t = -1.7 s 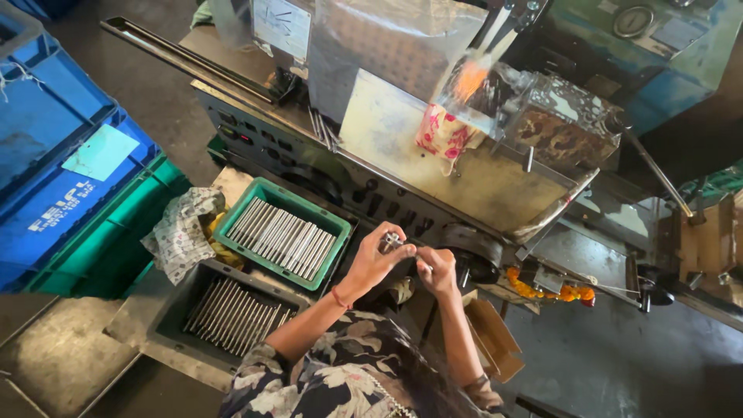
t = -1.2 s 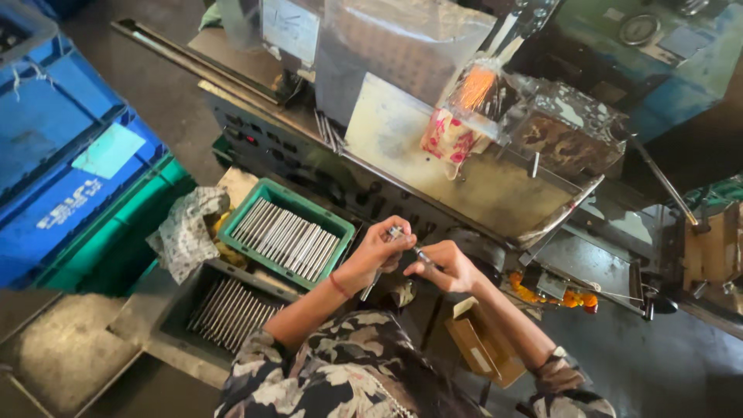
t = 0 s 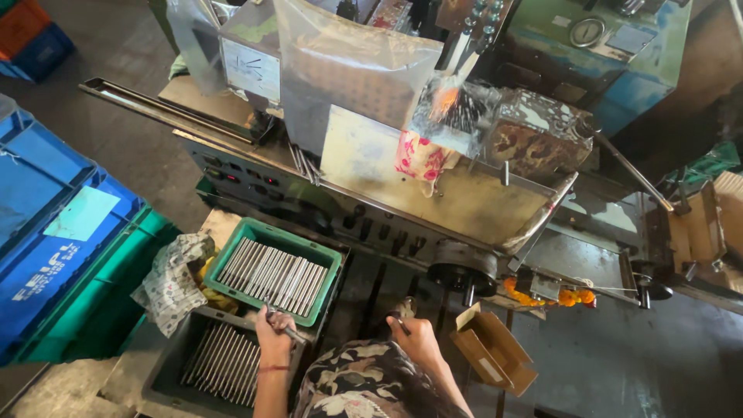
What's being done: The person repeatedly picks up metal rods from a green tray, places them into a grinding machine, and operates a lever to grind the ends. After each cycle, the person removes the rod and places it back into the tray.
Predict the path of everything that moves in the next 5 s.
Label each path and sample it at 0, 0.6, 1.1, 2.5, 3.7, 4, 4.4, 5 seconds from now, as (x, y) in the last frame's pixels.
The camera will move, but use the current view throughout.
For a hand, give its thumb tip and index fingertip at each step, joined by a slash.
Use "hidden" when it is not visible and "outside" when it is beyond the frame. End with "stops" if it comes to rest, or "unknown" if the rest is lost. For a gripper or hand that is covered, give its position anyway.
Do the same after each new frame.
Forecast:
steel rod: (290, 331) (338, 262) (443, 150) (453, 112) (462, 85) (452, 90) (449, 85) (451, 84)
steel rod: hidden hidden hidden hidden (473, 87) (447, 90) stops
metal clamp ring: (275, 318) (329, 234) (456, 119) hidden (453, 69) (435, 76) stops
metal clamp ring: hidden hidden hidden hidden (459, 71) (429, 81) (422, 83) (420, 88)
small metal wrench: (402, 325) (432, 262) hidden hidden hidden hidden hidden hidden
left hand: (261, 297)/(268, 313) (326, 223)/(325, 242) (459, 111)/(449, 119) (453, 76)/(449, 79) (473, 71)/(460, 67) (456, 73)/(439, 72) (446, 69)/(434, 69) (438, 68)/(429, 72)
right hand: (390, 319)/(399, 331) (420, 255)/(433, 268) (576, 182)/(577, 187) (663, 178)/(657, 201) (670, 175)/(663, 193) (671, 173)/(663, 192) (671, 174)/(661, 194) (657, 182)/(653, 198)

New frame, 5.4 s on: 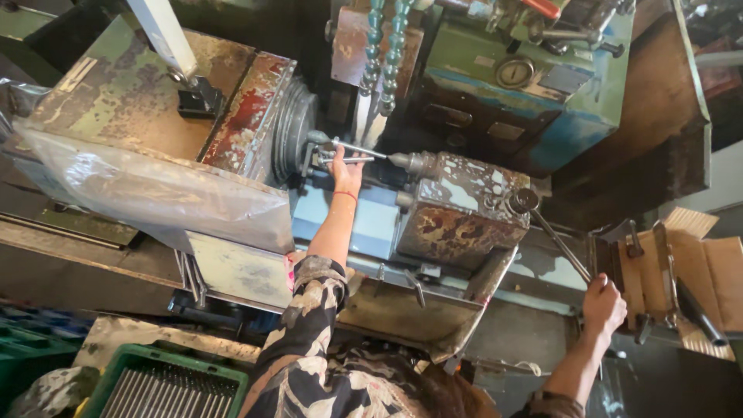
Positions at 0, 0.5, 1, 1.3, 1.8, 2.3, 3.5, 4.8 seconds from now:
steel rod: (351, 160) (351, 160) (352, 161) (348, 140) (308, 292) (239, 357) outside outside
metal clamp ring: (323, 160) (322, 159) (322, 162) (327, 130) (314, 267) (233, 337) (272, 416) outside
small metal wrench: hidden hidden hidden hidden hidden hidden (311, 402) (342, 394)
long tailstock lever: (563, 246) (563, 249) (572, 254) stops
left hand: (339, 137)/(332, 136) (339, 136)/(334, 136) (339, 134)/(331, 137) (353, 128)/(346, 132) (313, 272)/(318, 272) (222, 324)/(238, 342) (252, 388)/(250, 394) (323, 399)/outside
right hand: (602, 266)/(599, 280) (607, 271)/(601, 287) (595, 289)/(615, 289) (522, 371)/(518, 380) (504, 355)/(498, 368) (410, 262)/(423, 270) (321, 398)/(330, 401) (350, 388)/(342, 397)

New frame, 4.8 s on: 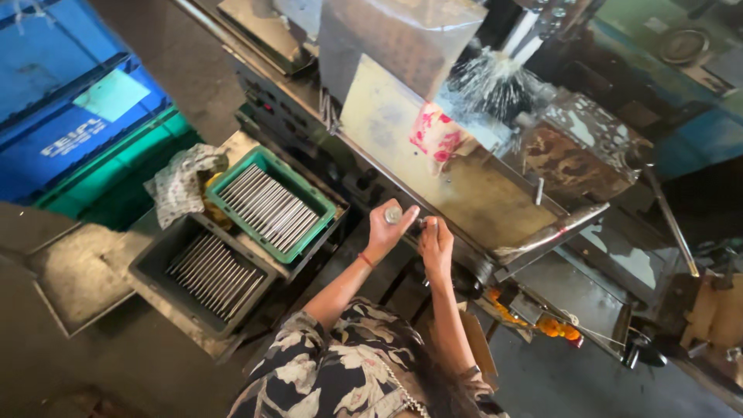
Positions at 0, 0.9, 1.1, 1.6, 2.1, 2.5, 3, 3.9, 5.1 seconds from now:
steel rod: (392, 216) (308, 220) (278, 208) (262, 207) hidden hidden hidden hidden hidden
steel rod: hidden hidden hidden hidden hidden (235, 284) (229, 271) (397, 252) (444, 219)
metal clamp ring: (394, 215) (324, 168) (356, 191) (369, 247) (363, 254) (354, 258) (358, 255) (404, 250) (449, 216)
small metal wrench: (423, 222) (347, 182) (376, 209) (385, 264) (378, 269) (369, 276) (374, 274) (419, 268) (466, 246)
left hand: (415, 208)/(399, 221) (317, 215)/(314, 216) (285, 214)/(283, 198) (266, 207)/(273, 195) (232, 273)/(221, 264) (244, 281)/(243, 271) (244, 264)/(238, 259) (409, 266)/(411, 245) (468, 229)/(462, 224)
right hand: (432, 219)/(421, 226) (347, 186)/(347, 181) (376, 209)/(376, 205) (383, 264)/(385, 261) (376, 270)/(380, 266) (364, 274)/(369, 269) (369, 273)/(372, 268) (431, 271)/(421, 271) (463, 247)/(472, 242)

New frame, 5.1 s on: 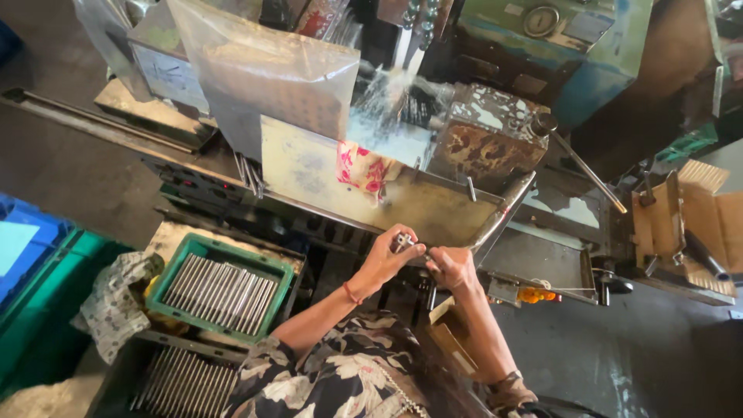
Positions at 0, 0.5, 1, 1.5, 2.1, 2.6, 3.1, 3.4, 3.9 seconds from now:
steel rod: hidden hidden hidden hidden (403, 78) (419, 86) (404, 85) (397, 79) (397, 84)
steel rod: (398, 245) (358, 240) (360, 221) (425, 125) (407, 101) (411, 82) (408, 84) (405, 77) (405, 76)
metal clamp ring: (402, 240) (387, 211) (390, 190) (429, 101) (415, 82) (404, 68) (388, 73) (384, 68) (385, 68)
small metal wrench: (428, 259) (404, 237) (412, 218) hidden hidden hidden hidden hidden hidden
left hand: (423, 247)/(416, 243) (398, 218)/(396, 217) (404, 196)/(398, 197) (439, 92)/(435, 97) (408, 72)/(401, 67) (420, 67)/(408, 63) (408, 69)/(391, 66) (404, 66)/(384, 62) (402, 59)/(388, 60)
right hand: (426, 261)/(432, 253) (395, 248)/(391, 248) (405, 222)/(401, 236) (579, 156)/(577, 149) (615, 187)/(610, 204) (630, 178)/(621, 192) (634, 177)/(621, 191) (627, 181)/(619, 196) (622, 204)/(614, 217)

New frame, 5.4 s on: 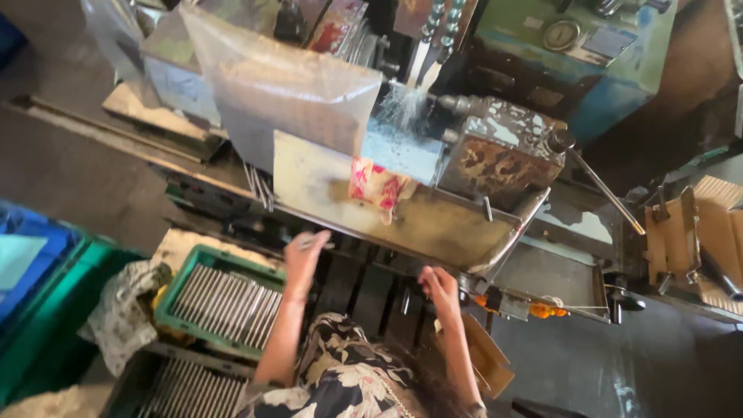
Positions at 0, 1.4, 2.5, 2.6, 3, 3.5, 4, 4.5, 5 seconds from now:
steel rod: (311, 244) (275, 299) (228, 324) hidden hidden hidden hidden hidden hidden
steel rod: hidden hidden hidden hidden (222, 401) (216, 365) (285, 341) (303, 325) (304, 338)
metal clamp ring: (304, 244) (275, 298) (338, 294) (340, 301) (319, 312) (305, 326) (297, 306) (315, 314) (315, 303)
small metal wrench: hidden (313, 298) (363, 301) (365, 307) (346, 317) (331, 327) (322, 312) (341, 306) (350, 309)
left hand: (321, 240)/(322, 242) (291, 277)/(289, 300) (225, 320)/(225, 314) (208, 342)/(212, 343) (233, 391)/(230, 378) (217, 354)/(229, 356) (298, 317)/(299, 297) (318, 331)/(310, 315) (337, 308)/(333, 305)
right hand: (429, 268)/(423, 277) (305, 295)/(303, 289) (362, 303)/(365, 299) (363, 308)/(366, 303) (343, 318)/(347, 313) (330, 328)/(332, 321) (320, 312)/(322, 303) (351, 297)/(344, 319) (345, 315)/(356, 305)

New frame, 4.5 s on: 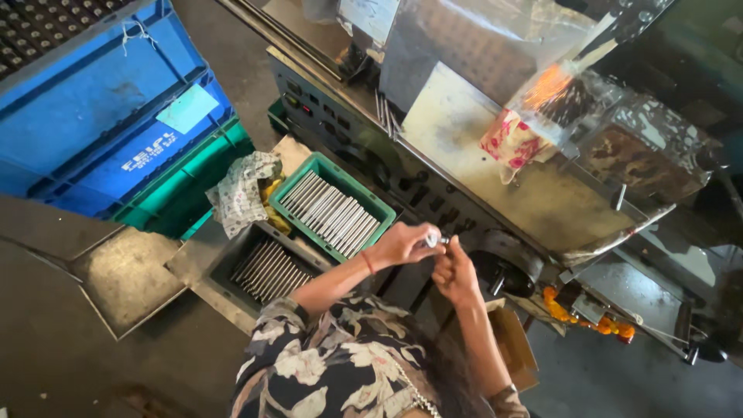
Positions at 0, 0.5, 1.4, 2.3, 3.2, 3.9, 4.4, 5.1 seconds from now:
steel rod: (427, 240) (420, 253) (509, 296) (431, 218) (562, 127) (564, 100) (559, 102) (560, 104)
metal clamp ring: (432, 238) (442, 226) (537, 264) (454, 189) (585, 95) hidden hidden (560, 78)
small metal wrench: (447, 243) (462, 245) (556, 290) (513, 218) hidden hidden hidden hidden
long tailstock lever: hidden (734, 207) (734, 207) (734, 207) (727, 225) (705, 236) stops
left hand: (440, 250)/(435, 235) (461, 237)/(454, 234) (552, 272)/(544, 270) (465, 187)/(458, 190) (595, 97)/(592, 101) (582, 61)/(575, 63) (579, 62)/(574, 62) (579, 72)/(570, 70)
right hand: (458, 238)/(447, 255) (457, 249)/(468, 244) (547, 298)/(533, 301) (503, 217)/(515, 228) outside outside stops

